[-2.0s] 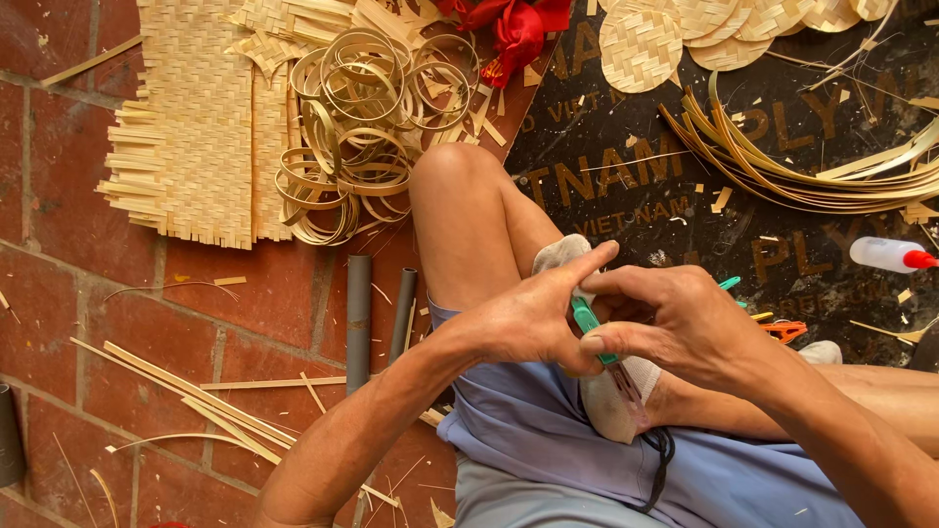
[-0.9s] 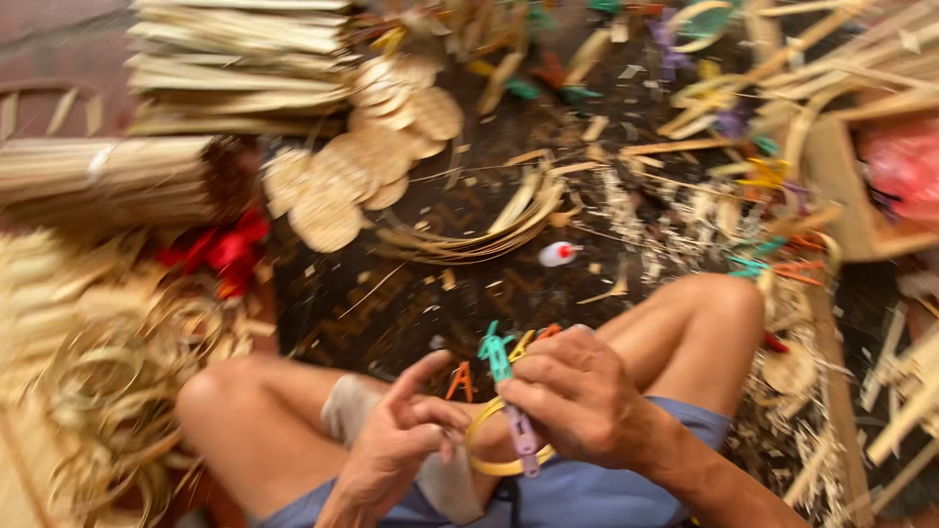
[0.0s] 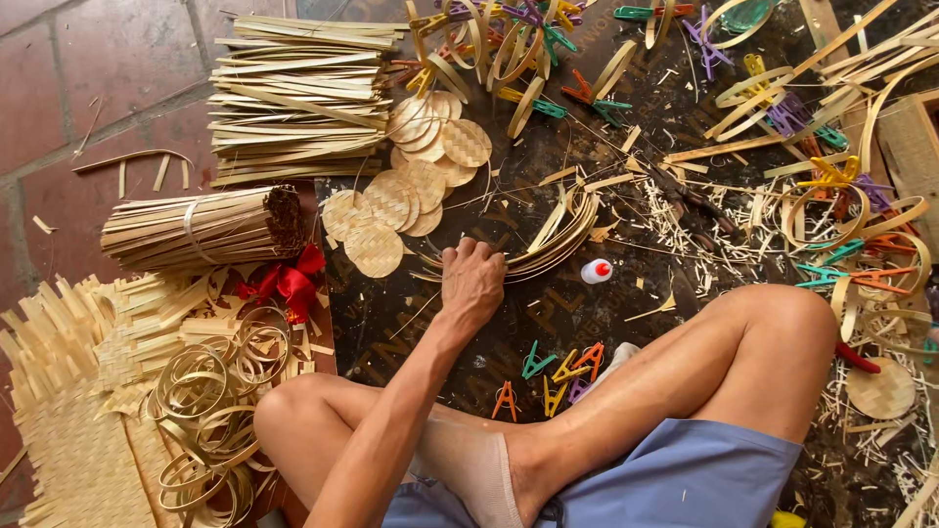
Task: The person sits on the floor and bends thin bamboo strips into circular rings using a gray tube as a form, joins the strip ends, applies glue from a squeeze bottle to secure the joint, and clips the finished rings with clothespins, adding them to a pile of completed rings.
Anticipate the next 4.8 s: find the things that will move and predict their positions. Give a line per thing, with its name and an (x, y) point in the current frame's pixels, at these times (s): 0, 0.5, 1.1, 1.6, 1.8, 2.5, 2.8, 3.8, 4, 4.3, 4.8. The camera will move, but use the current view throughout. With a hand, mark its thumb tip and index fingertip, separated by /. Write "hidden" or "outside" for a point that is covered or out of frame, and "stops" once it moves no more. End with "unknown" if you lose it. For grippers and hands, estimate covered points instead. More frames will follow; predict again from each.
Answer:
thin bamboo strip: (546, 249) (503, 216) (525, 318) (530, 428) (519, 458) (497, 479) (502, 480) (500, 486) (496, 482) (496, 471) (493, 470)
left hand: (502, 262)/(500, 256) (483, 244)/(478, 227) (469, 374)/(476, 363) outside/(416, 513) (392, 515)/(398, 502) (486, 509)/(488, 488) (500, 503)/(503, 493) (499, 506)/(503, 500) (496, 498)/(498, 494) (502, 499)/(499, 491) (497, 501)/(496, 458)

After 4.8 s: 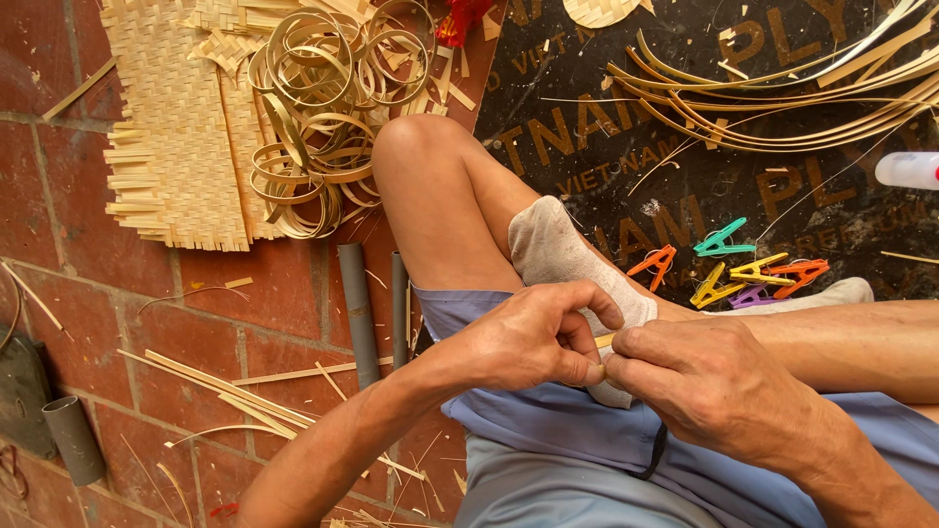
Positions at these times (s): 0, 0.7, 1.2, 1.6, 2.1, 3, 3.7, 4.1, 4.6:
thin bamboo strip: (605, 345) (618, 314) (609, 308) (600, 318) (601, 311) (579, 298) (581, 281) (569, 281) (595, 282)
white glue bottle with red cap: (910, 170) (910, 170) (910, 170) (910, 170) (910, 170) (910, 170) (910, 170) (926, 158) (750, 315)
left hand: (596, 376)/(607, 332) (613, 381)/(601, 350) (607, 359)/(607, 333) (591, 355)/(594, 332) (595, 352)/(596, 334) (577, 361)/(576, 343) (584, 325)/(590, 302) (564, 319)/(571, 295) (601, 340)/(603, 302)
right hand: (635, 383)/(628, 372) (631, 381)/(637, 384) (638, 361)/(637, 369) (776, 286)/(776, 292) (550, 332)/(553, 327) (574, 381)/(557, 354) (898, 208)/outside (878, 159)/outside (732, 343)/(758, 269)

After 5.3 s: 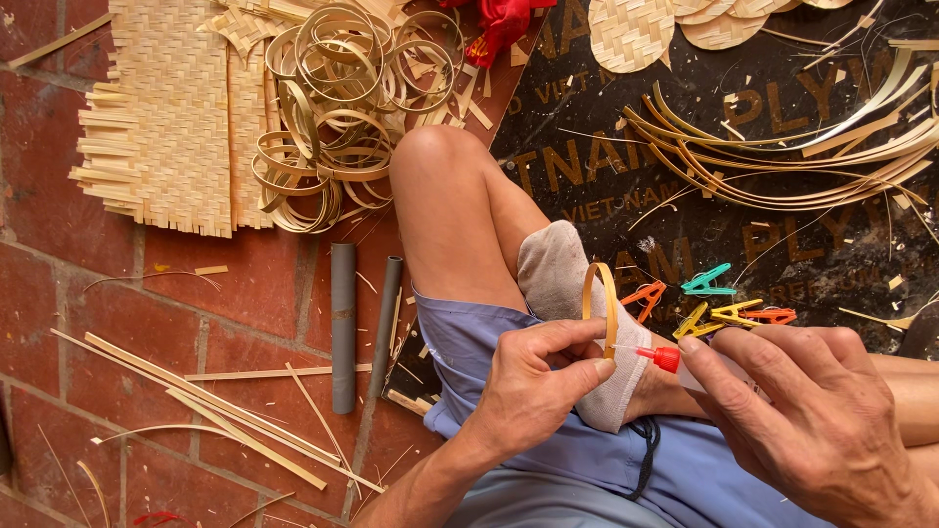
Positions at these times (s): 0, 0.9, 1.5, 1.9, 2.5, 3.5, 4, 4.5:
thin bamboo strip: (599, 311) (593, 307) (574, 319) (582, 293) (600, 304) (639, 413) (643, 431) (650, 458)
white glue bottle with red cap: (697, 370) (785, 304) (874, 247) (866, 241) stops
teal clothespin: (707, 282) (707, 282) (707, 282) (695, 276) (626, 353) (717, 434) (743, 467) (736, 490)
left hand: (606, 366)/(614, 327) (593, 362)/(603, 326) (571, 376)/(582, 344) (579, 345)/(578, 313) (593, 356)/(605, 327) (626, 379)/(644, 328) (630, 391)/(638, 347) (633, 420)/(641, 372)
right hand: (704, 389)/(691, 340) (760, 316)/(786, 280) (834, 269)/(897, 250) (708, 289)/(702, 257) (655, 375)/(626, 336) (672, 390)/(697, 354) (683, 406)/(724, 391) (695, 432)/(721, 419)

